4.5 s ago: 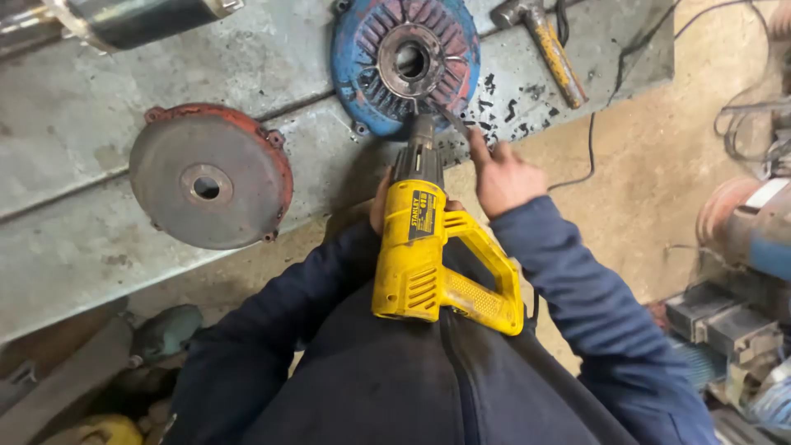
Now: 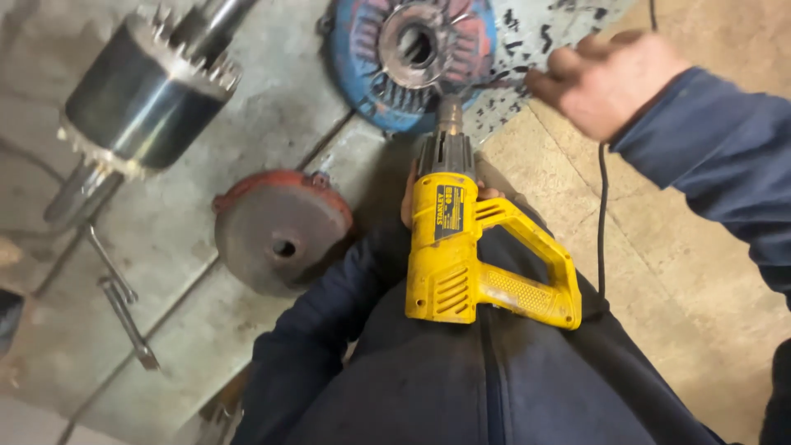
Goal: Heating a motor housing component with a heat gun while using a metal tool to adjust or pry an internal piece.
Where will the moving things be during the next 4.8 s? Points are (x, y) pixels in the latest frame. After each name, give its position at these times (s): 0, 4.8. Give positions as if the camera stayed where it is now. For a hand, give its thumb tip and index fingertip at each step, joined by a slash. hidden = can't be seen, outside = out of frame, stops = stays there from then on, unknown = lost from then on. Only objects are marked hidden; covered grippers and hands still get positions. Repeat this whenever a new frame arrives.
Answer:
metal knife with dark handle: (519, 82) (518, 113)
right hand: (562, 82)/(537, 68) (520, 131)/(514, 115)

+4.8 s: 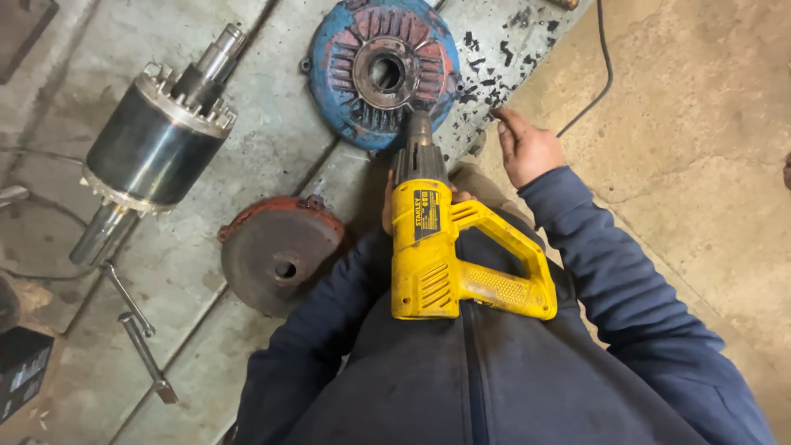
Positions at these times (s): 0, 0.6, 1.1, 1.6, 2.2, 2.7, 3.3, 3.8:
metal knife with dark handle: (493, 112) (472, 117) (488, 104) (451, 147) (448, 127) (449, 128) (449, 133) (464, 112)
right hand: (496, 129)/(489, 114) (489, 133)/(484, 114) (497, 129)/(494, 108) (458, 157)/(458, 151) (458, 140)/(464, 141) (462, 138)/(472, 138) (456, 141)/(465, 144) (467, 125)/(472, 124)

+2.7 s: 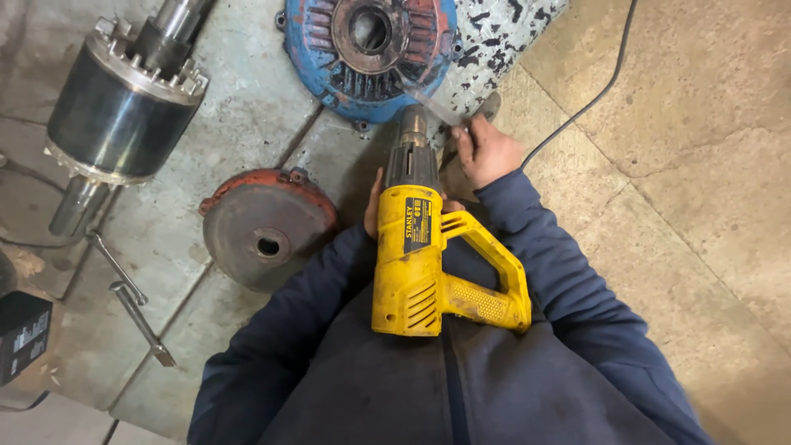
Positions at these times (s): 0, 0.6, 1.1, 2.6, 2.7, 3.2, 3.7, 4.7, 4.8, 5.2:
metal knife with dark handle: (447, 116) (448, 122) (464, 99) (470, 94) (465, 117) (465, 90) (454, 108) (458, 118) (459, 109) (469, 105)
right hand: (461, 128)/(471, 128) (454, 131)/(464, 133) (467, 113)/(472, 112) (472, 111)/(480, 113) (467, 125)/(472, 123) (471, 109)/(476, 109) (459, 122)/(467, 118) (466, 122)/(469, 115) (463, 119)/(466, 115) (469, 123)/(472, 123)

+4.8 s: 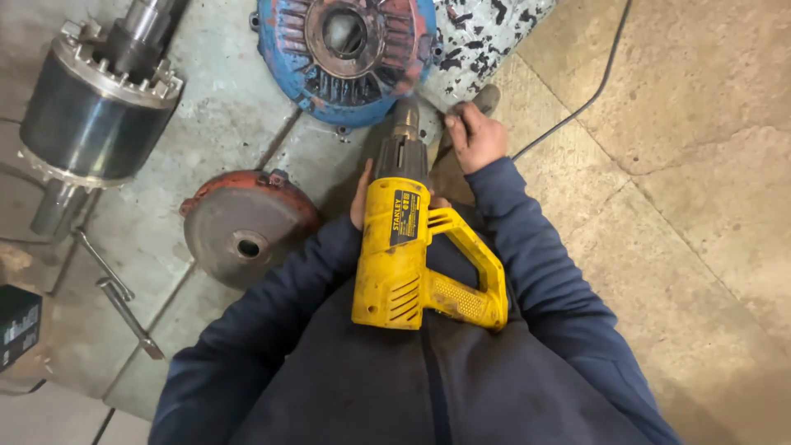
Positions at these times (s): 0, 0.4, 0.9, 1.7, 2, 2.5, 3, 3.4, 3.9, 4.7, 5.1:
yellow Stanley heat gun: (395, 236) (391, 237) (387, 241) (382, 245) (407, 240) (419, 254) (435, 228) (431, 229) (439, 227) stops
metal knife with dark handle: (445, 108) (456, 103) (434, 142) (433, 126) (463, 137) (457, 113) (419, 128) (413, 136) (389, 128) (388, 124) (400, 114)
left hand: (368, 157)/(432, 188) (370, 159)/(432, 194) (361, 161)/(414, 188) (365, 155)/(414, 180) (366, 159)/(428, 181) (362, 177)/(418, 184) (383, 178)/(436, 176) (374, 175)/(434, 174) (382, 173)/(441, 171) (373, 177)/(435, 175) (374, 178)/(436, 176)
right hand: (449, 118)/(452, 114) (455, 122)/(459, 122) (443, 155)/(428, 170) (434, 140)/(430, 149) (474, 141)/(473, 145) (474, 138)/(470, 108) (441, 136)/(433, 121) (433, 149)/(417, 127) (413, 140)/(396, 124) (417, 137)/(396, 118) (420, 128)/(401, 110)

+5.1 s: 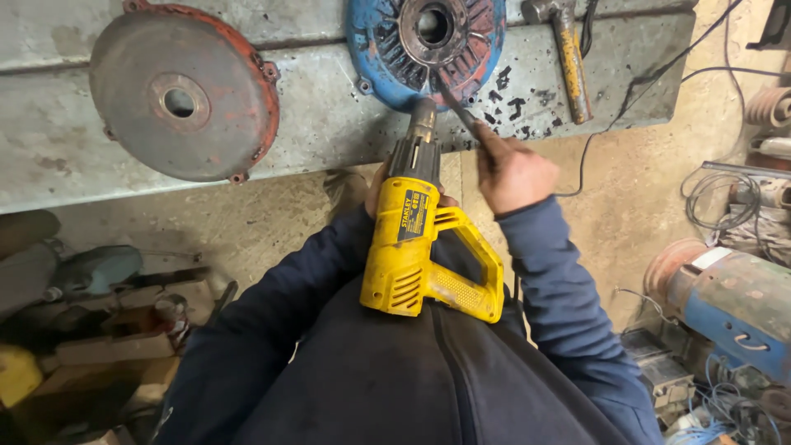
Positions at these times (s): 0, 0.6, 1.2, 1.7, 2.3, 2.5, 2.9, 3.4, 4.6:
metal knife with dark handle: (471, 125) (478, 133) (487, 136) (498, 129) (490, 132) (486, 137) (476, 140) (516, 143) (481, 120)
right hand: (477, 147)/(476, 123) (489, 152)/(489, 130) (496, 162)/(496, 138) (502, 158)/(502, 136) (494, 159)/(496, 135) (491, 162)/(492, 138) (478, 158)/(482, 136) (512, 165)/(523, 146) (495, 146)/(493, 119)

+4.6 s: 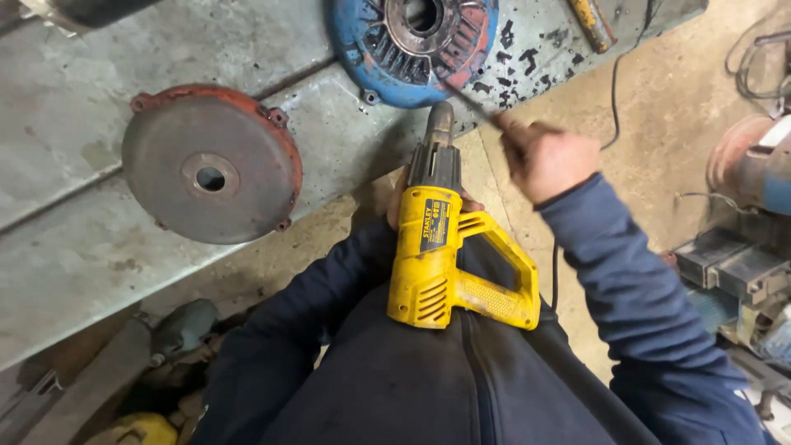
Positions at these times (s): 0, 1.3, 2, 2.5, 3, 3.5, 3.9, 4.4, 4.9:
yellow Stanley heat gun: (426, 242) (427, 244) (429, 243) (432, 238) (428, 238) (425, 237) (432, 237) (442, 239) (445, 239)
metal knife with dark handle: (486, 114) (483, 127) (495, 111) (472, 129) (489, 119) (547, 122) (559, 97) (508, 31) (536, 23)
right hand: (507, 137)/(499, 110) (506, 144)/(497, 121) (516, 141)/(498, 114) (511, 156)/(486, 121) (493, 148)/(491, 126) (540, 155)/(554, 132) (573, 113)/(580, 95) (502, 48)/(516, 13) (531, 47)/(536, 45)

